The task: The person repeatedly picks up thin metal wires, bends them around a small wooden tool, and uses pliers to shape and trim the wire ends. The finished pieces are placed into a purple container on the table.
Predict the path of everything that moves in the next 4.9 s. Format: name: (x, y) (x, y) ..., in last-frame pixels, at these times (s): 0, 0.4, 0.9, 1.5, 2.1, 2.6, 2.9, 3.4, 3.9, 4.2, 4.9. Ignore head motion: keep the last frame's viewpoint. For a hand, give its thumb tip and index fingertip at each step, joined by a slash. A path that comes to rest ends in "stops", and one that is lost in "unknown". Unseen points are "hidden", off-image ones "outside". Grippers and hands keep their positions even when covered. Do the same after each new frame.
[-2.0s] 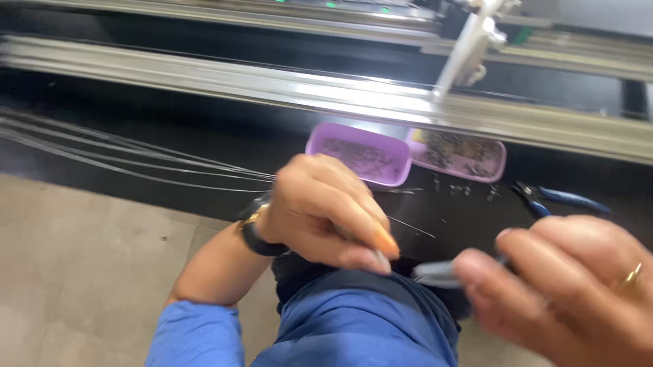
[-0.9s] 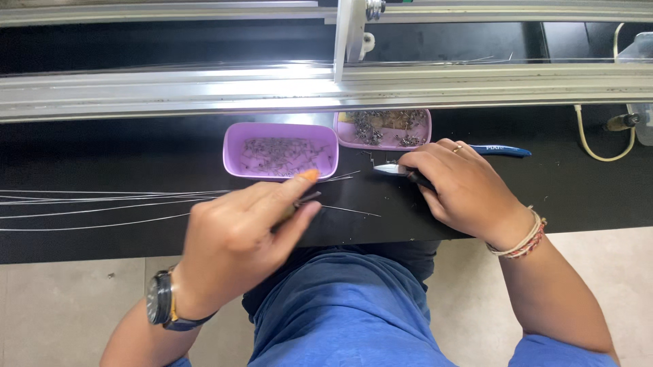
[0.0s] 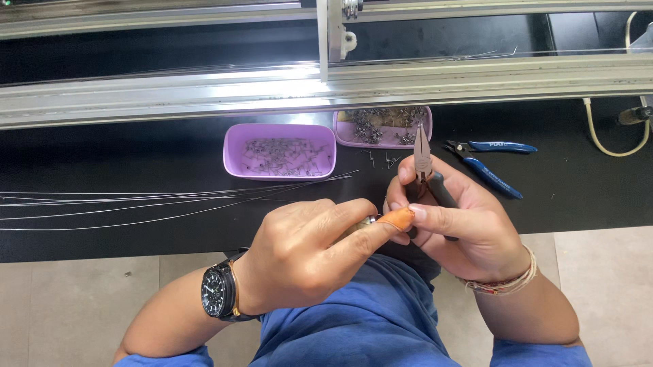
black-handled flat-nose pliers: (424, 177) (425, 203) (393, 216) (402, 227) (410, 228) (397, 227) (410, 245) (403, 233) (421, 238) (427, 249) (376, 276)
wooden-handled bending tool: (355, 229) (309, 209) (295, 217) (287, 222) (295, 226) (302, 230) (291, 230) (296, 225) (300, 223) (260, 264) hidden
small coiled wire piece: hidden (369, 186) (367, 187) (366, 195) (353, 181) (366, 184) (369, 206) (374, 199) (360, 207) (310, 267) (300, 307)
left hand: (376, 227)/(405, 216) (354, 213)/(363, 179) (345, 219)/(352, 183) (339, 228)/(345, 195) (339, 231)/(346, 203) (331, 248)/(353, 208) (339, 243)/(350, 205) (348, 229)/(353, 200) (353, 237)/(350, 207) (326, 276)/(307, 253) (282, 319)/(288, 295)
right hand: (415, 211)/(408, 182) (421, 241)/(407, 173) (385, 242)/(400, 191) (412, 265)/(400, 197) (410, 261)/(416, 200) (390, 248)/(402, 198) (430, 277)/(390, 213) (412, 265)/(400, 204) (434, 283)/(413, 208) (435, 272)/(418, 235) (354, 280)/(340, 289)

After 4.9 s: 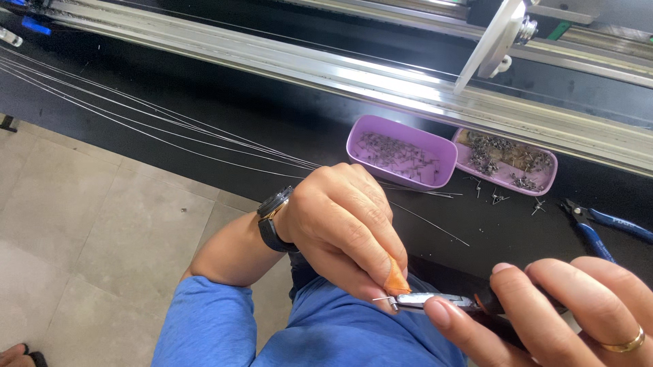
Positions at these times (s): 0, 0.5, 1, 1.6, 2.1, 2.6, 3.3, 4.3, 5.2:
black-handled flat-nose pliers: (472, 304) (598, 262) (505, 202) (543, 194) (583, 239) (602, 317) (570, 318) (523, 268) (533, 269)
wooden-handled bending tool: hidden hidden hidden (409, 214) (433, 236) (461, 263) (454, 252) (430, 214) (441, 223)
small coiled wire piece: hidden hidden hidden hidden hidden (542, 252) (525, 244) (506, 217) (503, 214)
left hand: (385, 305)/(396, 285) (411, 207)/(405, 185) (380, 153)/(393, 131) (436, 219)/(459, 189) (502, 254)/(520, 243) (508, 289)/(536, 245) (504, 261)/(529, 236) (484, 240)/(503, 211) (486, 222)/(503, 204)
right hand: (442, 298)/(430, 300) (582, 258)/(595, 221) (512, 208)/(501, 192) (519, 204)/(520, 183) (529, 252)/(550, 235) (543, 265)/(590, 284) (522, 272)/(555, 288) (536, 304)/(517, 228) (513, 307)/(547, 239)

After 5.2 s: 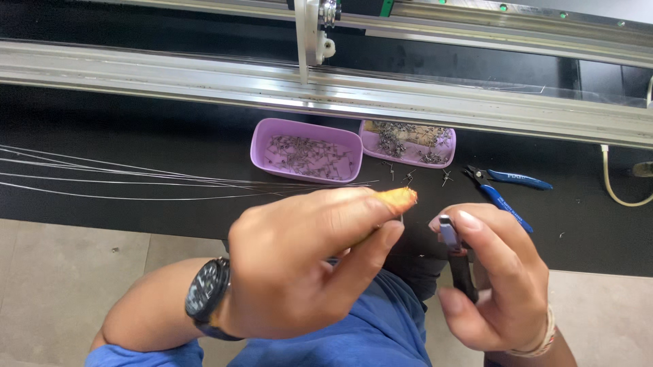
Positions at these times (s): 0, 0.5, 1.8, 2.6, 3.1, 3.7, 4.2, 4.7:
black-handled flat-nose pliers: (456, 251) (436, 250) (455, 265) (411, 290) (411, 280) (419, 227) (402, 233) (487, 183)
wooden-handled bending tool: (350, 237) (356, 242) (347, 235) hidden hidden (322, 199) (312, 209) (272, 167)
small coiled wire piece: (402, 217) (412, 207) (409, 231) (329, 304) (335, 291) (385, 187) (370, 198) hidden
left hand: (390, 227)/(400, 207) (372, 258)/(405, 232) (402, 257)/(401, 227) (327, 319)/(328, 287) (338, 305)/(332, 274) (371, 208)/(381, 182) (359, 214)/(367, 191) (292, 151)/(299, 117)
right hand: (447, 290)/(461, 221) (418, 272)/(436, 225) (465, 323)/(451, 239) (390, 291)/(379, 291) (421, 296)/(384, 277) (422, 256)/(415, 198) (407, 260)/(396, 206) (483, 193)/(478, 173)

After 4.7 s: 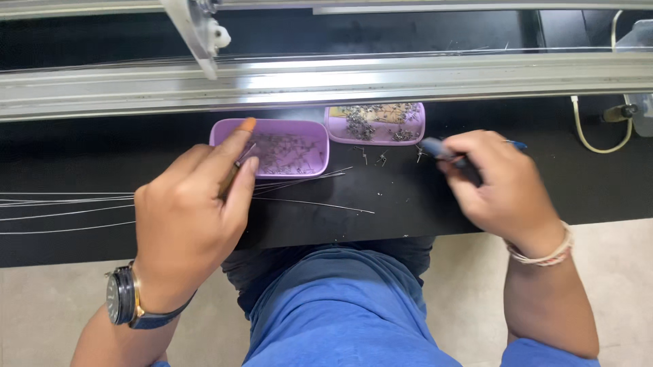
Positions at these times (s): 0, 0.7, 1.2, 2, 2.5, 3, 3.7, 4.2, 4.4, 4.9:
black-handled flat-nose pliers: (454, 159) (437, 161) (410, 163) (407, 159) (462, 190) (453, 202) (408, 229) (417, 244) (421, 245) (411, 251)
wooden-handled bending tool: (229, 179) (272, 208) (293, 218) (312, 231) hidden hidden (292, 239) (296, 243) (284, 249) (290, 258)
small coiled wire piece: (419, 154) (419, 154) hidden hidden (421, 217) (403, 212) (371, 205) (377, 212) (358, 225) (374, 227)
left hand: (247, 159)/(249, 122) (298, 193)/(297, 157) (317, 206)/(322, 170) (335, 221)/(342, 188) (384, 248)/(399, 228) (388, 241)/(408, 227) (347, 242)/(357, 200) (350, 251)/(359, 215) (342, 261)/(348, 218) (349, 268)/(356, 229)
right hand: (452, 169)/(444, 150) (451, 169)/(432, 156) (420, 171)/(406, 158) (423, 167)/(400, 154) (429, 218)/(440, 192) (420, 226)/(429, 203) (404, 258)/(418, 201) (447, 281)/(407, 212) (440, 292)/(411, 208) (431, 288)/(407, 221)

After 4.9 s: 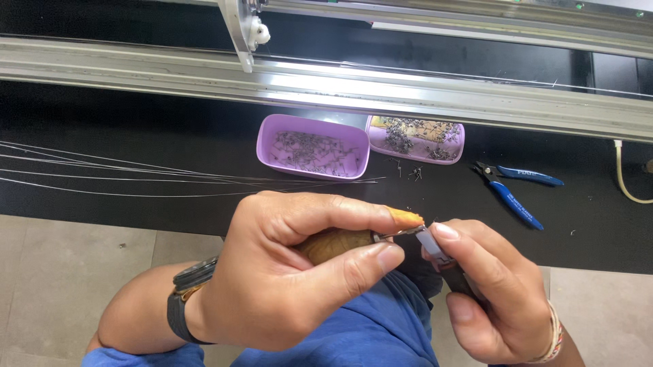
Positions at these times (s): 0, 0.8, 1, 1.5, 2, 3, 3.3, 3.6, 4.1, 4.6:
black-handled flat-nose pliers: (443, 262) (438, 251) (444, 265) (440, 258) (454, 275) (418, 281) (410, 285) (498, 215) (435, 177) (435, 180)
wooden-handled bending tool: (340, 243) (343, 241) (344, 240) (345, 236) (352, 237) hidden hidden hidden hidden (312, 199)
small coiled wire piece: (417, 229) (419, 207) (420, 226) (421, 222) (393, 247) (339, 296) (336, 298) hidden hidden hidden
left hand: (394, 260)/(405, 227) (373, 267)/(411, 224) (399, 258)/(414, 222) (398, 254)/(413, 222) (414, 260)/(414, 242) (333, 310)/(336, 282) (328, 312)/(332, 282) (315, 196)/(303, 181) (303, 162)/(310, 134) (334, 192)/(340, 165)
right hand: (458, 300)/(442, 233) (427, 277)/(447, 226) (452, 296)/(440, 234) (441, 299)/(442, 230) (466, 308)/(445, 245) (405, 281)/(386, 283) (400, 278)/(378, 283) (481, 217)/(483, 180) (447, 186)/(428, 171) (447, 188)/(428, 176)

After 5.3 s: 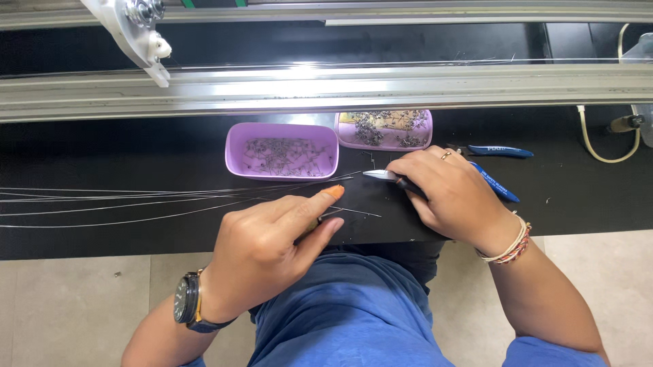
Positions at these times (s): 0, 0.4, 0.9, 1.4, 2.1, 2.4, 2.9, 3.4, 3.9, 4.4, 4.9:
black-handled flat-nose pliers: (399, 179) (394, 183) (467, 183) (509, 248) (433, 223) (404, 224) (422, 248) (415, 244) (420, 243) (412, 240) (417, 245)
wooden-handled bending tool: (309, 227) (319, 230) (362, 260) (382, 267) (312, 217) (301, 230) (308, 243) (308, 245) (311, 243) (314, 240) (304, 235)
small coiled wire piece: hidden hidden (446, 217) (449, 231) (373, 188) (370, 197) (380, 216) (381, 220) (367, 190) (384, 201) (377, 206)
left hand: (334, 218)/(336, 189) (350, 226)/(353, 195) (401, 260)/(408, 223) (423, 260)/(436, 230) (360, 222)/(369, 184) (354, 231)/(361, 193) (359, 252)/(369, 213) (360, 252)/(370, 217) (356, 230)/(358, 216) (370, 232)/(333, 151) (354, 241)/(363, 205)
right hand: (412, 187)/(391, 173) (406, 188)/(384, 174) (453, 219)/(447, 189) (455, 235)/(496, 227) (436, 260)/(421, 185) (402, 255)/(408, 199) (450, 277)/(413, 219) (429, 272)/(412, 215) (417, 274)/(427, 218) (410, 262)/(415, 210) (421, 280)/(412, 212)

